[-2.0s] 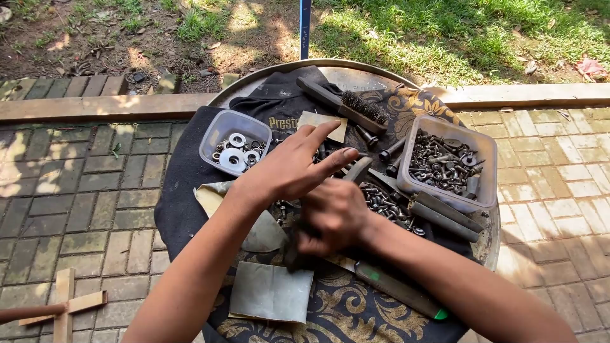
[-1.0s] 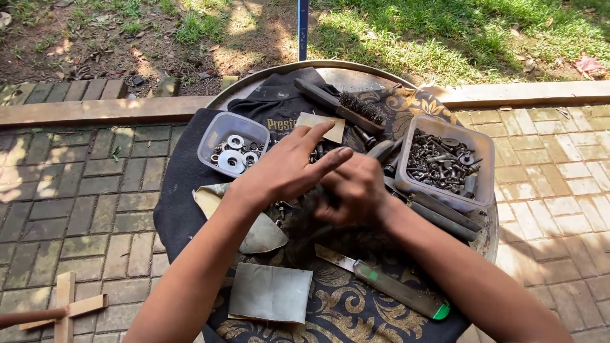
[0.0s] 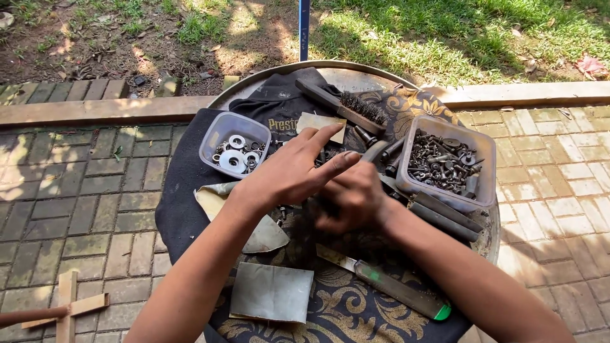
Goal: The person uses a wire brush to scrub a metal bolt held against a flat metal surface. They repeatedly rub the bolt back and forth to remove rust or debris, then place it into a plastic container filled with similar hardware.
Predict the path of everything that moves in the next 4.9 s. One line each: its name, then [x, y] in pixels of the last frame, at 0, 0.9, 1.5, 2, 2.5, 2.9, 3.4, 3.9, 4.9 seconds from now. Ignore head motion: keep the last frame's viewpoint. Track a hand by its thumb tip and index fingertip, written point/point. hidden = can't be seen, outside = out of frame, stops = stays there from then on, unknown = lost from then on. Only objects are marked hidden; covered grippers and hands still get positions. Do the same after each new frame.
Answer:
wire brush with gray handle: [351, 181] [344, 190] [357, 181] [362, 180] [356, 181] [336, 201] [330, 207] [354, 173] [359, 177]
utility knife with green accents: [385, 282] [385, 282] [385, 282] [385, 282] [385, 282] [385, 282] [385, 282] [385, 282] [388, 261]
left hand: [358, 155]/[342, 126] [348, 150]/[331, 123] [348, 150]/[332, 122] [349, 153]/[332, 121] [347, 147]/[329, 123] [350, 147]/[329, 125] [346, 145]/[326, 124] [341, 147]/[325, 134] [344, 158]/[325, 162]
right hand: [309, 208]/[320, 196] [305, 204]/[321, 202] [318, 183]/[334, 187] [323, 181]/[337, 187] [312, 190]/[333, 192] [301, 212]/[315, 215] [288, 223]/[306, 221] [323, 174]/[344, 176] [350, 247]/[355, 245]

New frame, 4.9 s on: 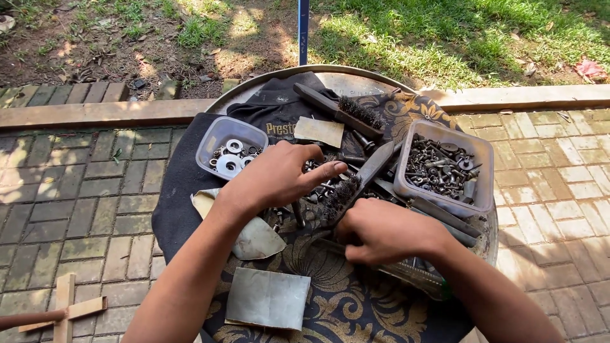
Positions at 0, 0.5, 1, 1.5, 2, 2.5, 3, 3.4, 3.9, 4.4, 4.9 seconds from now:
utility knife with green accents: [386, 268] [386, 262] [376, 248] [380, 256] [375, 251] [383, 258] [380, 260] [386, 264] [392, 266] [395, 262] [386, 262]
long dark bolt: [297, 212] [297, 212] [295, 258] [295, 265] stops
left hand: [342, 164]/[324, 167] [306, 150]/[300, 158] [291, 240]/[295, 221] [305, 210]/[306, 193] [299, 211]/[303, 198] [302, 204]/[301, 201] [305, 208]/[304, 200] stops
right hand: [348, 253]/[354, 250] [346, 239]/[350, 244] [345, 223]/[343, 231] [357, 244]/[348, 244] [353, 243]/[348, 235] [354, 239]/[349, 245] [364, 258]/[348, 237] [384, 267]/[352, 243] [392, 260]/[364, 241] [384, 267]/[371, 246] [363, 267]/[366, 257]

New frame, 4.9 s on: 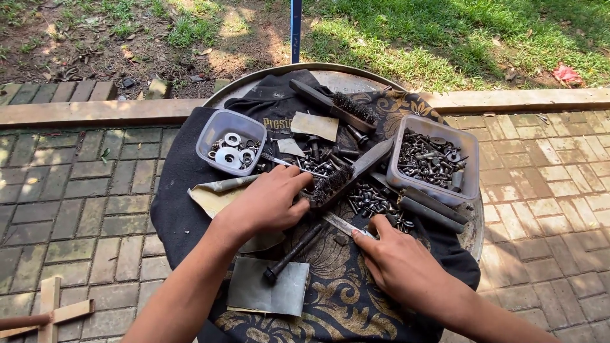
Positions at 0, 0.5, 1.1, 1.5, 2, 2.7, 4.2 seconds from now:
utility knife with green accents: [381, 248] [387, 254] [375, 268] [352, 274] [359, 271] [360, 265] [361, 252]
left hand: [305, 199]/[302, 192] [306, 200]/[303, 192] [302, 198]/[302, 192] [294, 203]/[305, 193] [278, 252]/[314, 206] [314, 214]/[314, 198] [305, 246]/[309, 240]
right hand: [358, 254]/[361, 246] [368, 264]/[372, 256] [358, 276]/[351, 255] [345, 287]/[333, 267] [348, 277]/[350, 266] [334, 274]/[354, 263] [342, 261]/[345, 244]

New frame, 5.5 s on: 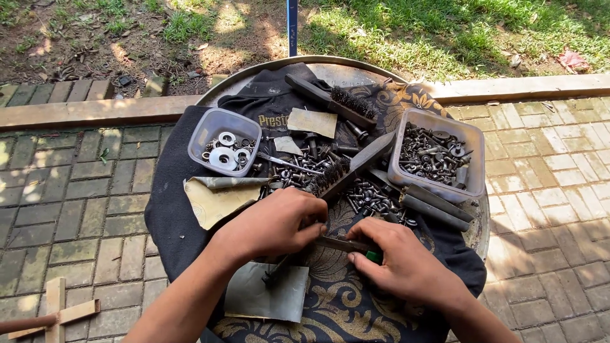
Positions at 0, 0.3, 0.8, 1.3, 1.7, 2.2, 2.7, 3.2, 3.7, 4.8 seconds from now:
utility knife with green accents: [374, 254] [380, 257] [374, 250] [365, 252] [365, 250] [368, 243] [369, 242] [368, 245] [371, 244] [375, 236]
long dark bolt: [289, 257] [287, 258] [295, 254] [305, 254] [308, 250] [308, 253] [310, 255] stops
folded gray sandpaper: [266, 293] [266, 293] [277, 292] [285, 295] stops
left hand: [321, 230]/[311, 228] [312, 238]/[315, 226] [312, 223]/[323, 210] [314, 228]/[320, 212] [294, 215]/[319, 209] [294, 216]/[320, 212] [292, 221]/[325, 213] [291, 220]/[325, 213] [296, 223]/[327, 210] [304, 294]/[334, 189]
right hand: [351, 257]/[351, 246] [352, 265]/[354, 252] [340, 259]/[343, 247] [332, 261]/[340, 253] [328, 264]/[341, 257] [330, 248]/[340, 246] [330, 244]/[339, 243] [330, 249]/[341, 248] [333, 244]/[344, 243] [336, 239]/[349, 239]

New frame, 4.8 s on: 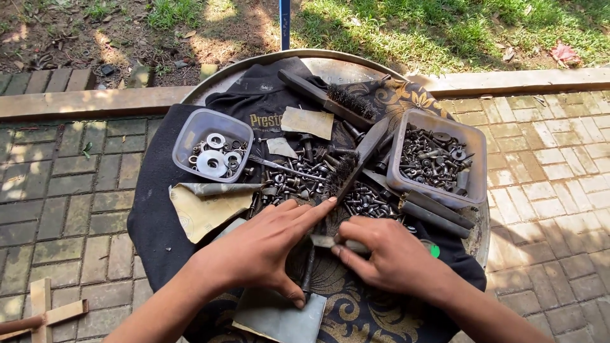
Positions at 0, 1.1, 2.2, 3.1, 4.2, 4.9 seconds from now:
utility knife with green accents: [375, 248] [383, 245] [373, 265] [378, 265] [374, 279] [378, 273]
left hand: [300, 311]/[332, 198] [303, 313]/[334, 206] [303, 314]/[334, 208] [303, 311]/[335, 213] stops
right hand: [333, 251]/[347, 250] [343, 244]/[331, 226] [337, 265]/[312, 249] [341, 267]/[317, 249] [336, 286]/[312, 274] [338, 285]/[313, 268]

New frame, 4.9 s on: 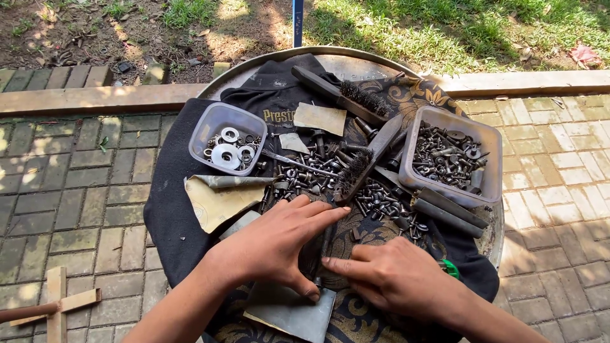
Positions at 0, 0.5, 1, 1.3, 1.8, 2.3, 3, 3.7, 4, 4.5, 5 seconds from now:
utility knife with green accents: [389, 269] [391, 265] [392, 263] [389, 271] [391, 251] [384, 269] [393, 263] [388, 273] [388, 274] [396, 249] [397, 267]
left hand: [313, 305]/[348, 211] [313, 305]/[348, 211] [314, 304]/[347, 211] [313, 304]/[348, 211] [311, 306]/[350, 212] [309, 301]/[355, 210] [310, 302]/[355, 210] [313, 302]/[353, 212] [313, 303]/[353, 213] [324, 308]/[356, 213] [325, 308]/[356, 212]
right hand: [348, 279]/[324, 262] [349, 278]/[325, 259] [350, 277]/[328, 259] [352, 288]/[323, 267] [353, 255]/[342, 239] [341, 277]/[339, 271] [345, 271]/[328, 251] [341, 289]/[317, 269] [342, 288]/[316, 270] [354, 259]/[358, 255] [335, 274]/[356, 272]

